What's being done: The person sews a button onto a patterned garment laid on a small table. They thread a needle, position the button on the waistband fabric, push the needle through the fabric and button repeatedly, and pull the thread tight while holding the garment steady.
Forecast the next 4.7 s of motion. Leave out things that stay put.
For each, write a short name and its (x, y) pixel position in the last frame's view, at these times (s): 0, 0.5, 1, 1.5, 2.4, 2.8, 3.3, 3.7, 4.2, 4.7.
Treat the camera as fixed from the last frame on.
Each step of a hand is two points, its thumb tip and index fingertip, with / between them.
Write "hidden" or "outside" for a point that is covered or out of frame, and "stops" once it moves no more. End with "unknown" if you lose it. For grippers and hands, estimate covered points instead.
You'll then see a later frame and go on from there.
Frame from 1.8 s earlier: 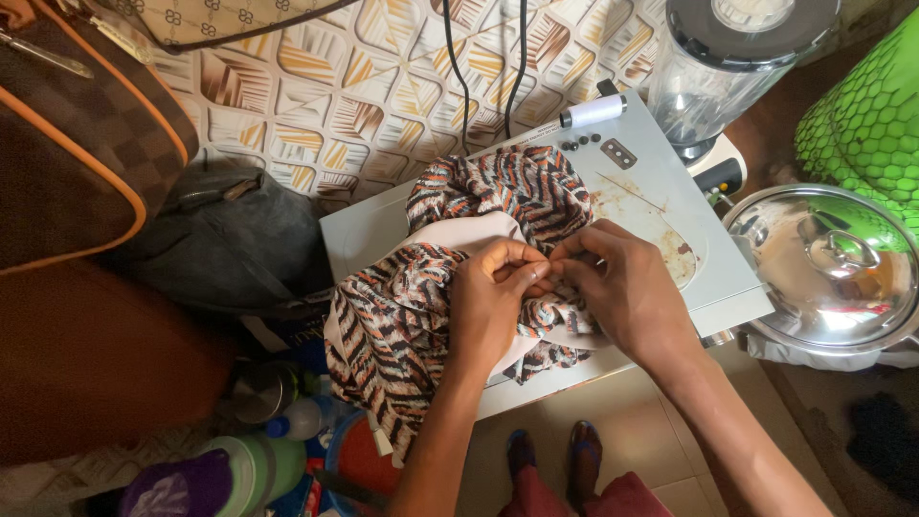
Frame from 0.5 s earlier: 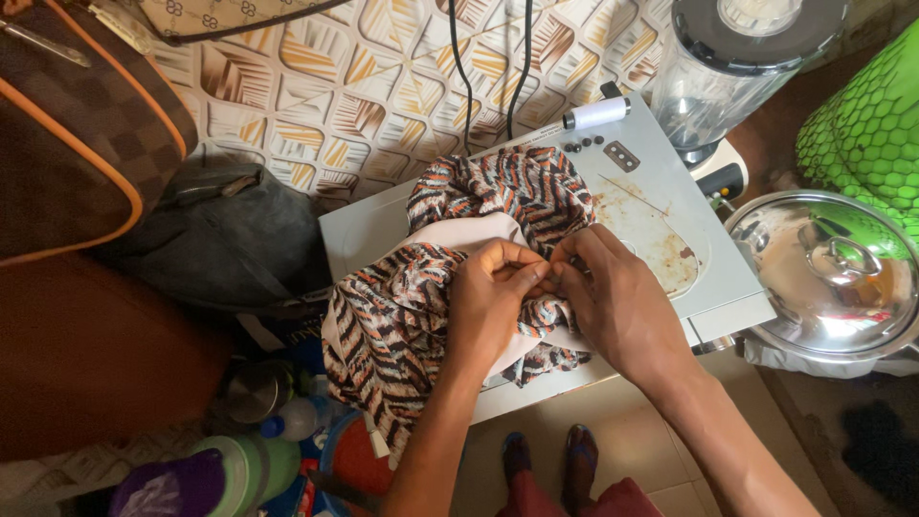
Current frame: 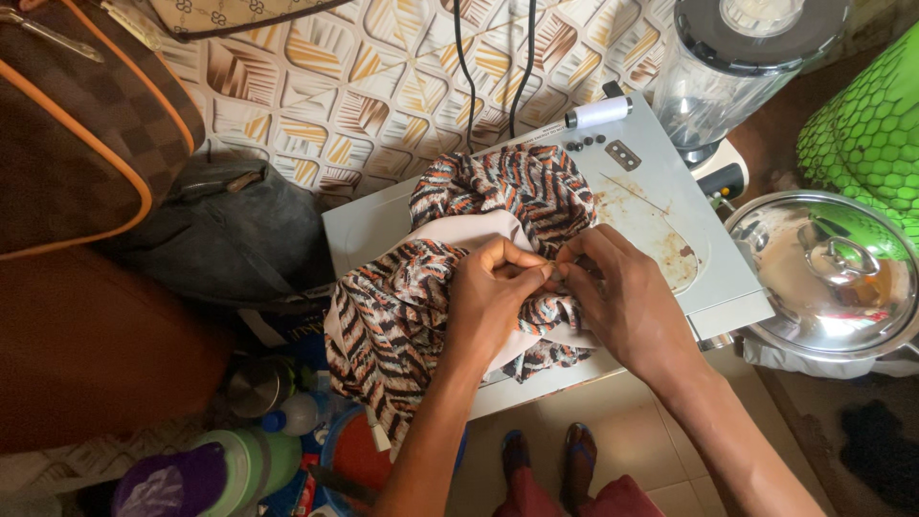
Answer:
left hand: (547, 267)/(541, 266) (537, 261)/(526, 258) (541, 261)/(528, 264) (537, 265)/(527, 268) (531, 284)/(539, 277) (534, 279)/(533, 272) (537, 274)/(531, 268) (537, 256)/(533, 254) (547, 248)/(533, 239) (538, 251)/(534, 240)
right hand: (568, 273)/(570, 266) (567, 272)/(569, 257) (559, 267)/(564, 259) (557, 262)/(553, 251) (571, 253)/(566, 262) (569, 254)/(556, 263) (570, 249)/(560, 258) (569, 245)/(565, 245) (554, 265)/(558, 252) (559, 251)/(561, 253)

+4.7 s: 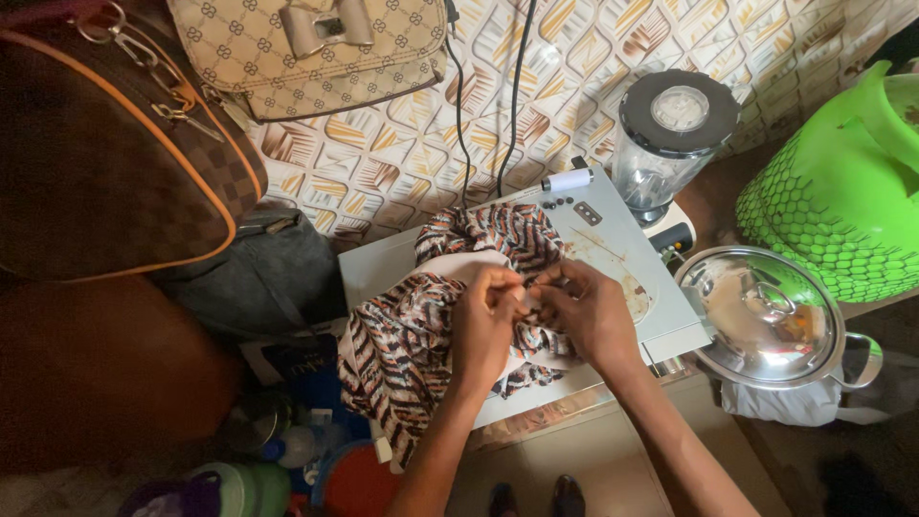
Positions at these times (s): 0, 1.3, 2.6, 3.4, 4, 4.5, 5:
razor blade: (587, 213) (583, 208) (532, 305) (579, 274) (591, 206) (594, 215) (594, 215)
sewing needle with white thread: (524, 290) (528, 293) (522, 297) (537, 260) (576, 189) (574, 200) (581, 245)
left hand: (520, 289)/(517, 280) (525, 288)/(520, 288) (521, 295)/(513, 294) (531, 260)/(524, 256) (575, 186)/(570, 187) (574, 202)/(559, 198) (574, 252)/(571, 243)
right hand: (538, 289)/(539, 292) (584, 209)/(605, 192) (540, 298)/(549, 298) (593, 275)/(591, 276) (604, 196)/(606, 192) (637, 230)/(633, 220) (636, 325)/(633, 314)

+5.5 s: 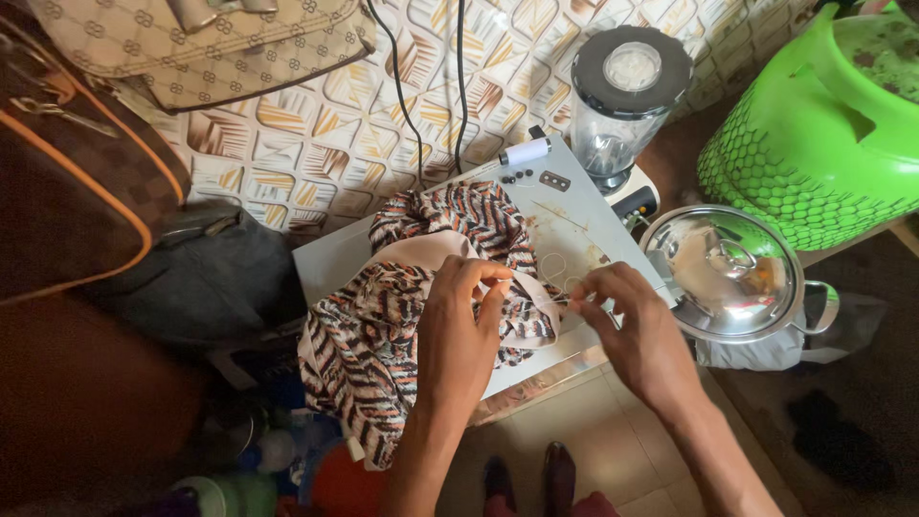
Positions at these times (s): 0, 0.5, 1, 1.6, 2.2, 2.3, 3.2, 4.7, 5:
sewing needle with white thread: (511, 279) (579, 253) (570, 253) (530, 255) (592, 259) (592, 257) (654, 272) (650, 282) (657, 287)
left hand: (501, 288)/(501, 273) (562, 264)/(567, 250) (550, 243)/(560, 265) (510, 225)/(525, 241) (575, 257)/(588, 273) (581, 257)/(591, 276) (652, 265)/(651, 292) (636, 268)/(650, 294) (657, 302)/(640, 287)
right hand: (578, 306)/(580, 295) (599, 260)/(602, 241) (585, 259)/(592, 235) (560, 258)/(554, 247) (609, 278)/(602, 242) (613, 269)/(610, 242) (669, 276)/(690, 271) (669, 281)/(672, 274) (665, 288)/(673, 271)

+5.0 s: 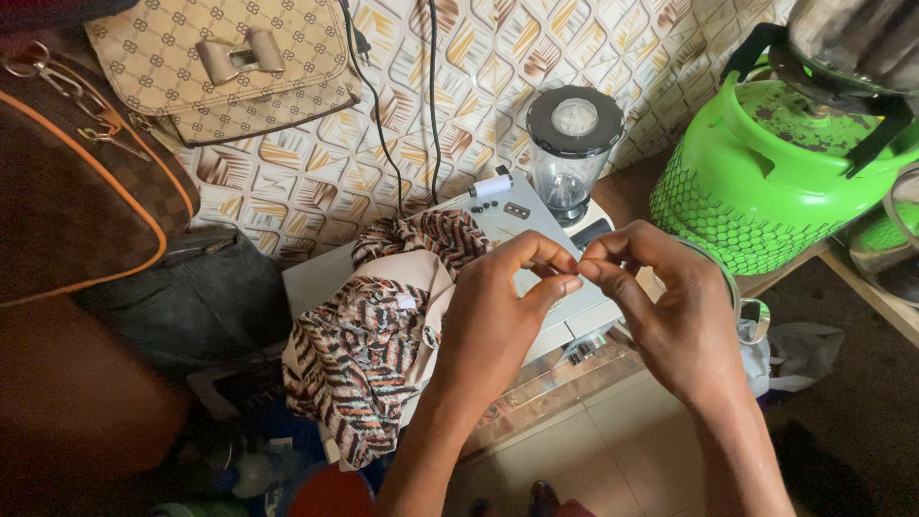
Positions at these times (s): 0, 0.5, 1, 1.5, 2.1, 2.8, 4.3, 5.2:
sewing needle with white thread: (579, 270) (591, 251) (612, 237) (607, 228) (561, 247) (555, 246) (551, 249) (551, 254)
left hand: (577, 281)/(566, 271) (588, 242)/(582, 237) (613, 218)/(613, 222) (591, 219)/(600, 216) (535, 246)/(535, 246) (531, 246)/(534, 249) (546, 249)/(548, 251) (543, 258)/(541, 262)
right hand: (585, 271)/(593, 259) (611, 258)/(593, 267) (614, 250)/(596, 250) (591, 232)/(569, 210) (554, 240)/(553, 244) (549, 244)/(533, 233) (563, 263)/(565, 247) (560, 248)/(557, 254)

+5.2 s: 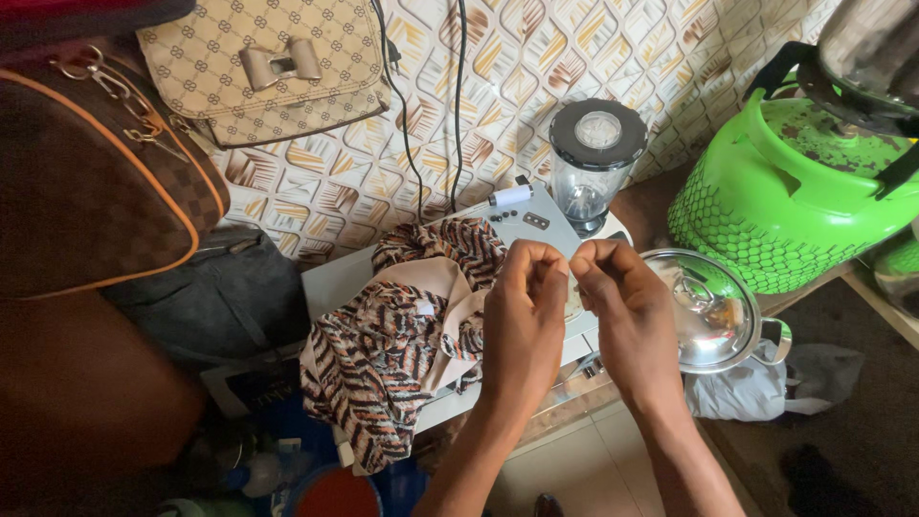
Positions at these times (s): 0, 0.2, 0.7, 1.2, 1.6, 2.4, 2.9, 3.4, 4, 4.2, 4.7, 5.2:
razor blade: (536, 220) (536, 220) (536, 220) (536, 220) (536, 220) (528, 211) (549, 212) (612, 260) (630, 270) stops
sewing needle with white thread: (569, 264) (568, 262) (574, 261) (569, 246) (549, 234) (528, 218) (548, 217) (603, 258) (620, 285) stops
left hand: (561, 268)/(558, 272) (562, 270)/(561, 271) (566, 265)/(567, 270) (569, 240)/(570, 245) (540, 235)/(542, 242) (520, 220)/(522, 226) (543, 223)/(546, 231) (592, 261)/(594, 267) (612, 285)/(608, 289) stops
right hand: (579, 258)/(574, 264) (590, 260)/(578, 266) (594, 252)/(572, 250) (542, 327)/(525, 312) (565, 264)/(554, 263) (534, 218)/(539, 211) (569, 219)/(567, 218) (638, 268)/(620, 265) (646, 281)/(639, 279) (653, 281)/(650, 278) (653, 279)/(646, 274) (650, 283)/(643, 273)

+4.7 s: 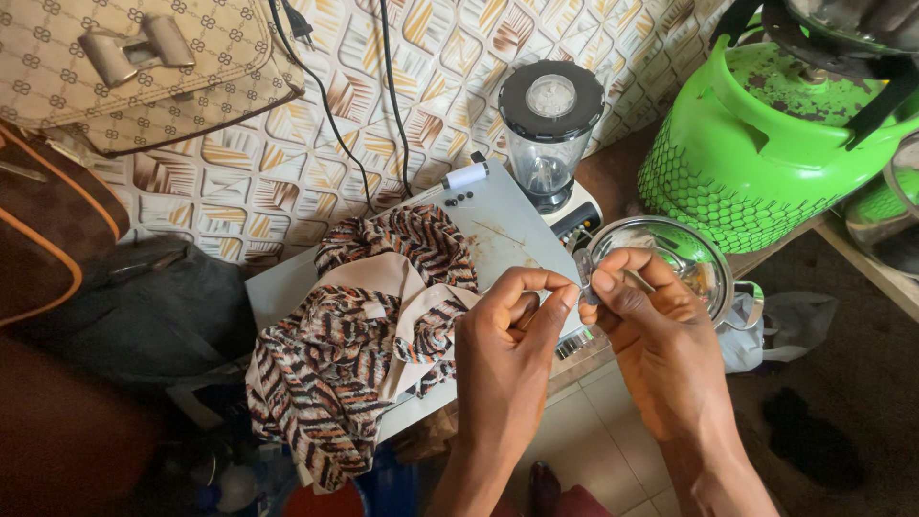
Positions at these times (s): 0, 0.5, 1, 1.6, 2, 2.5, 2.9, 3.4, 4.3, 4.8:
razor blade: (586, 274) (580, 271) (578, 273) (584, 274) (580, 280) (585, 281) (556, 215) (521, 199) (506, 212) (506, 212)
sewing needle with white thread: (580, 290) (577, 287) (574, 287) (572, 289) (574, 290) (554, 265) (520, 63) (501, 196) (446, 208) (390, 330)
left hand: (570, 290)/(568, 296) (566, 291)/(567, 295) (562, 290)/(558, 295) (561, 292)/(558, 294) (565, 294)/(561, 296) (541, 264)/(549, 266) (502, 82)/(513, 91) (498, 196)/(492, 199) (437, 212)/(434, 210) (393, 332)/(385, 327)
right hand: (611, 275)/(603, 269) (608, 279)/(599, 268) (599, 281)/(593, 272) (608, 277)/(603, 271) (606, 281)/(591, 284) (608, 278)/(599, 278) (575, 218)/(571, 206) (529, 200)/(534, 194) (509, 249)/(505, 240) (438, 322)/(429, 311)

